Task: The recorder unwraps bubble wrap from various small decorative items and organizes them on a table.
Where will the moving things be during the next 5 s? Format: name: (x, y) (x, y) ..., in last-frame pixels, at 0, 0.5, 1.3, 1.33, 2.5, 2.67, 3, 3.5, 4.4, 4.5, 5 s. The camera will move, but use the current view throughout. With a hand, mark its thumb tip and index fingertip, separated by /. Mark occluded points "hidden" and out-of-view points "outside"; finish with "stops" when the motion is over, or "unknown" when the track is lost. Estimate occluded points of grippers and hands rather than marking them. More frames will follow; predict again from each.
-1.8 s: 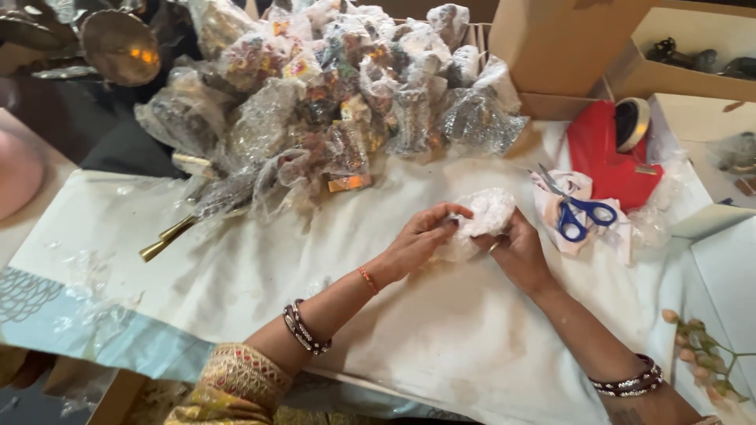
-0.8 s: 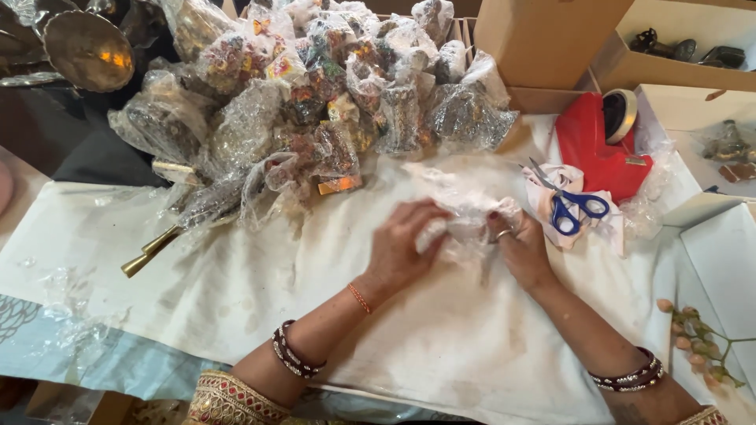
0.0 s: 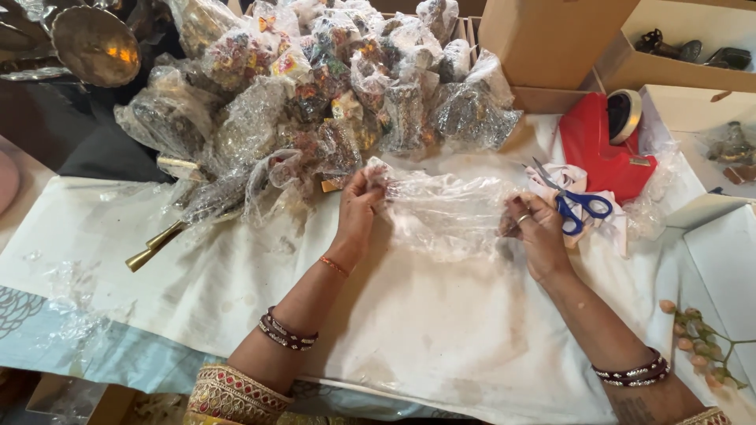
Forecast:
clear bubble wrap sheet: (444, 213) (463, 271) (438, 247) (435, 249) (427, 244) (425, 246) (446, 244) (466, 223) (441, 221) (443, 222) (462, 217)
left hand: (378, 185)/(382, 179) (431, 210)/(446, 231) (421, 208)/(425, 206) (419, 207)/(426, 208) (403, 188)/(404, 192) (394, 181)/(394, 186) (393, 179)/(391, 182) (408, 196)/(407, 174) (385, 176)/(381, 181) (387, 179)/(388, 182) (385, 182)/(396, 178)
right hand: (513, 202)/(504, 205) (501, 210)/(499, 208) (482, 226)/(486, 224) (483, 227)/(487, 224) (500, 213)/(488, 205) (486, 238)/(479, 207) (507, 213)/(506, 195) (527, 200)/(520, 187) (511, 206)/(504, 198) (517, 205)/(511, 195) (516, 200)/(511, 201)

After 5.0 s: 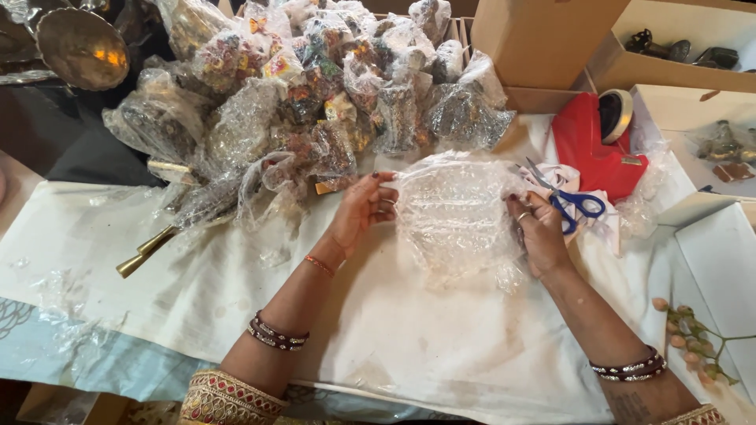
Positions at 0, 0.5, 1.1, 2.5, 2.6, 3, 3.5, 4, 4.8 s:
clear bubble wrap sheet: (458, 217) (455, 220) (421, 309) (426, 260) (426, 255) (440, 219) (417, 220) (432, 222) (440, 257)
left hand: (381, 183)/(392, 179) (398, 197)/(398, 181) (394, 185)/(414, 185) (396, 192)/(388, 176) (386, 186)/(378, 172) (353, 168)/(350, 159) (383, 196)/(360, 153) (371, 190)/(372, 183) (424, 219)/(429, 217)
right hand: (511, 201)/(506, 201) (517, 195)/(518, 197) (464, 255)/(463, 261) (493, 214)/(494, 222) (495, 213)/(497, 222) (519, 200)/(520, 209) (498, 219)/(492, 206) (523, 195)/(523, 203) (464, 246)/(462, 226)

